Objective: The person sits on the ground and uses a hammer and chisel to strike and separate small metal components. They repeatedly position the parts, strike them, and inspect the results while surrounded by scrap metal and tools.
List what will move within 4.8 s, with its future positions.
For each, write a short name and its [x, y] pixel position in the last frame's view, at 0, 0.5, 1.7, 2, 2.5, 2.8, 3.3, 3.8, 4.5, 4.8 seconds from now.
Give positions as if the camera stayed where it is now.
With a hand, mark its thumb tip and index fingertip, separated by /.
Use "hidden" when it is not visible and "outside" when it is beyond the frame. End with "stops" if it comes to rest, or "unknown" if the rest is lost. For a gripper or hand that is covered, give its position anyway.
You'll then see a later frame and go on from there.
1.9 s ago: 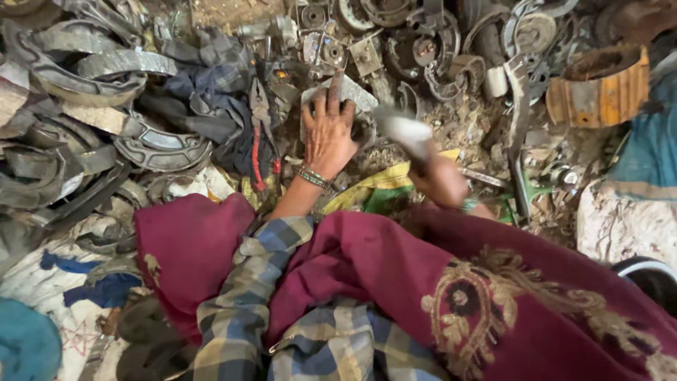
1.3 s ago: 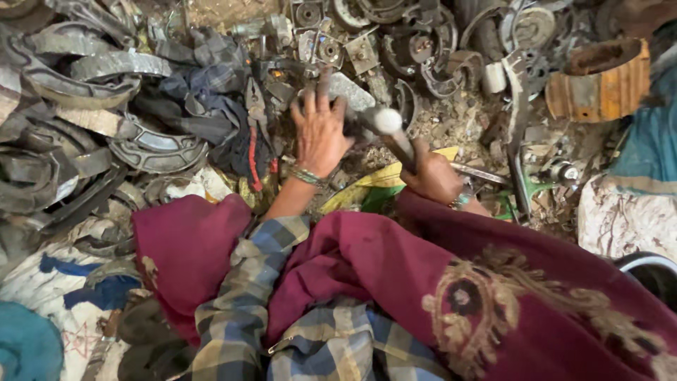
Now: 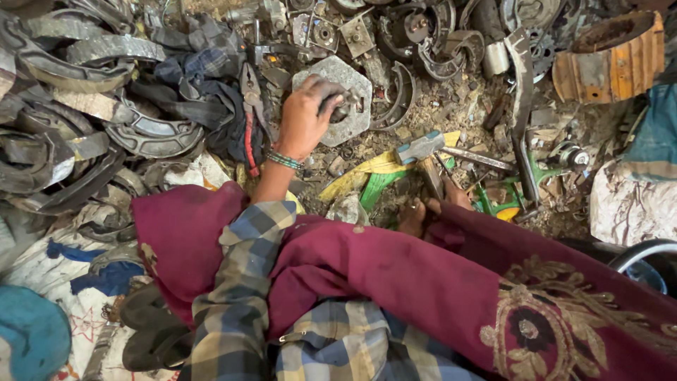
small metal fitting with round socket: [333, 104] [378, 143] [418, 186] [420, 183] [423, 181] [425, 183] [425, 179] [427, 182] [432, 186] [433, 173]
left hand: [339, 99]/[341, 94] [388, 146]/[392, 141] [407, 168]/[412, 157] [410, 174]/[414, 162] [416, 189]/[418, 162] [418, 187]/[416, 168] [418, 189]/[415, 169] [420, 192]/[419, 173] [424, 188]/[419, 174] [418, 180]/[421, 167]
right hand: [425, 204]/[425, 182] [437, 184]/[437, 161] [435, 186]/[413, 198] [430, 191]/[411, 196] [420, 198]/[421, 185] [418, 203]/[424, 178] [422, 197]/[429, 171] [426, 195]/[434, 166] [429, 193]/[438, 169] [425, 191]/[431, 170]

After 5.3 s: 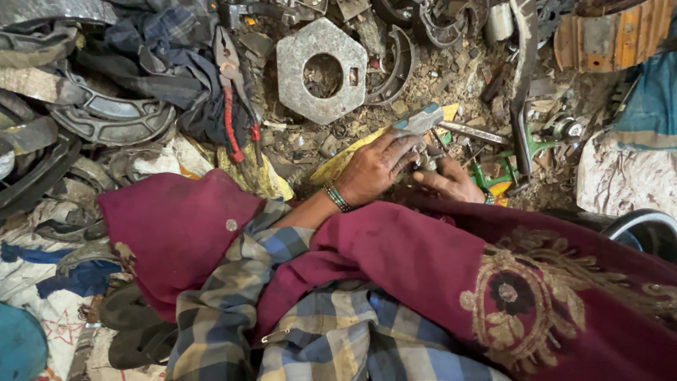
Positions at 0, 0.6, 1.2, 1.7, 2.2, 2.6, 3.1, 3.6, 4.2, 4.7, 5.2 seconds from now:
left hand: [414, 159]/[419, 138] [399, 155]/[414, 134] [407, 148]/[406, 135] [412, 141]/[406, 131] [412, 149]/[410, 132] [418, 145]/[415, 137] [419, 159]/[420, 136] [417, 165]/[425, 141] [415, 157]/[423, 140] [415, 156]/[425, 130] [414, 150]/[416, 143]
right hand: [421, 176]/[419, 157] [414, 169]/[419, 144] [412, 179]/[419, 151] [421, 166]/[421, 143] [417, 178]/[417, 154] [419, 181]/[424, 157] [424, 172]/[427, 149] [423, 176]/[427, 155] [426, 176]/[425, 151] [440, 174]/[435, 157] [431, 188]/[422, 169]

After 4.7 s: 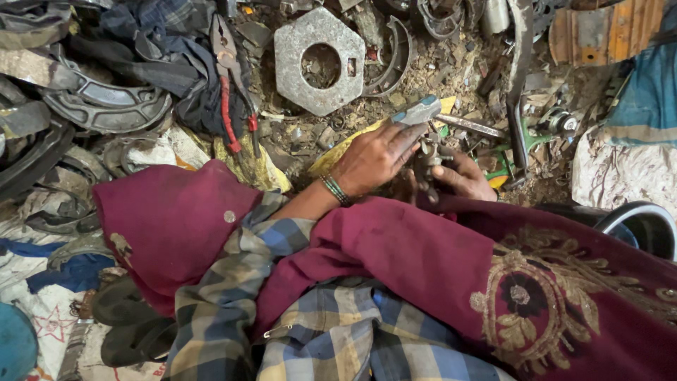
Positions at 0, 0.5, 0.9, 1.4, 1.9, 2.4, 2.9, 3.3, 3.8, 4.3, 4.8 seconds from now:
small metal fitting with round socket: [429, 157] [424, 163] [421, 160] [411, 145] [399, 138] [399, 148] [420, 160] [422, 157] [421, 156] [421, 161] [422, 167]
left hand: [413, 151]/[422, 125] [411, 144]/[413, 138] [403, 135]/[410, 132] [405, 144]/[404, 132] outside outside [398, 156]/[421, 133] [402, 146]/[413, 134] [405, 147]/[411, 135] [404, 148]/[409, 141] [412, 148]/[411, 140]
right hand: [437, 169]/[432, 152] [428, 183]/[419, 164] [420, 175]/[414, 154] [416, 164]/[416, 133] [399, 164]/[400, 126] [405, 155]/[403, 139] [424, 168]/[414, 167] [425, 171]/[419, 154] [427, 169]/[424, 148] [431, 172]/[420, 156] [433, 174]/[416, 180]

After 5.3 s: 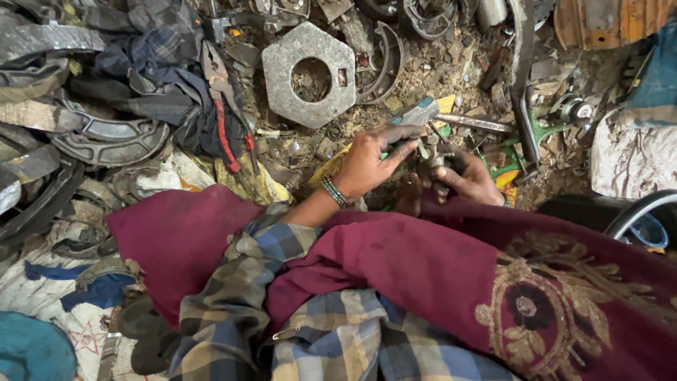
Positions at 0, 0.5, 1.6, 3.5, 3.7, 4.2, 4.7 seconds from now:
small metal fitting with round socket: [432, 159] [428, 161] [430, 165] [414, 157] [416, 161] [422, 188] [433, 178]
right hand: [438, 172]/[429, 159] [430, 179]/[431, 156] [446, 167]/[436, 176] [423, 162]/[414, 146] [428, 160]/[416, 169] [435, 188]/[423, 199] [445, 183]/[419, 180]

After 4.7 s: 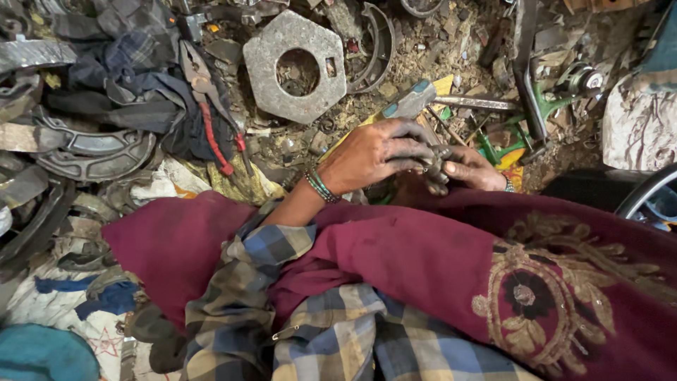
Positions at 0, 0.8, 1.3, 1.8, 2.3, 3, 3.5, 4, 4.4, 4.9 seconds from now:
small metal fitting with round socket: [436, 162] [433, 160] [438, 143] [433, 137] [433, 136] [429, 150] [429, 147] [430, 143] [432, 147] [424, 145]
left hand: [417, 170]/[431, 153] [408, 155]/[420, 141] [427, 156]/[428, 124] [419, 145]/[413, 133] [415, 151]/[419, 136] [417, 145]/[409, 131] [416, 139]/[408, 131] [415, 129]/[409, 130] [416, 132]/[420, 124] [410, 129]/[428, 127]
right hand: [448, 166]/[422, 164] [449, 180]/[425, 163] [434, 167]/[429, 139] [429, 154]/[428, 138] [422, 158]/[415, 143] [438, 158]/[423, 157] [435, 154]/[424, 152] [431, 161]/[427, 140] [456, 157]/[435, 181] [442, 158]/[415, 174]

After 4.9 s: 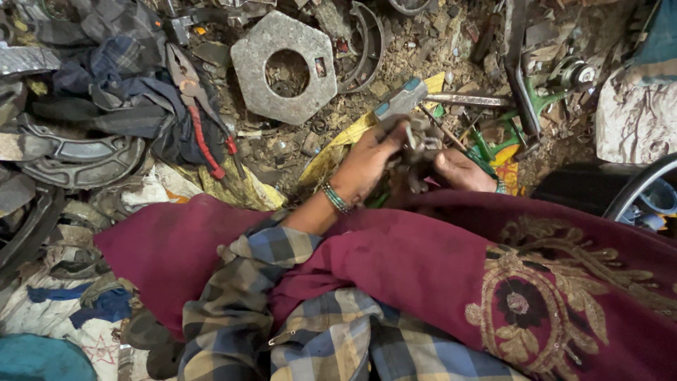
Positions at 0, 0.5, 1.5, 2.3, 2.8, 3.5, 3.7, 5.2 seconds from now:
small metal fitting with round socket: [419, 143] [342, 84] [343, 78] [320, 5] [312, 11] [305, 32] [306, 35] [307, 27]
long screwdriver with green handle and yellow sleeve: [454, 138] [454, 138] hidden [511, 122] [478, 102] [478, 100] [479, 97] [499, 80]
left hand: [404, 127]/[422, 125] [323, 80]/[339, 68] [342, 67]/[351, 64] [309, 20]/outside [307, 30]/outside [309, 51]/[288, 19] [311, 57]/[289, 19] [317, 48]/[291, 14]
right hand: [436, 156]/[410, 172] [449, 128]/[445, 122] [468, 135]/[473, 124] [557, 175]/[538, 97] [529, 156]/[505, 84] [518, 133]/[522, 99] [507, 133]/[528, 94] [642, 65]/[584, 57]

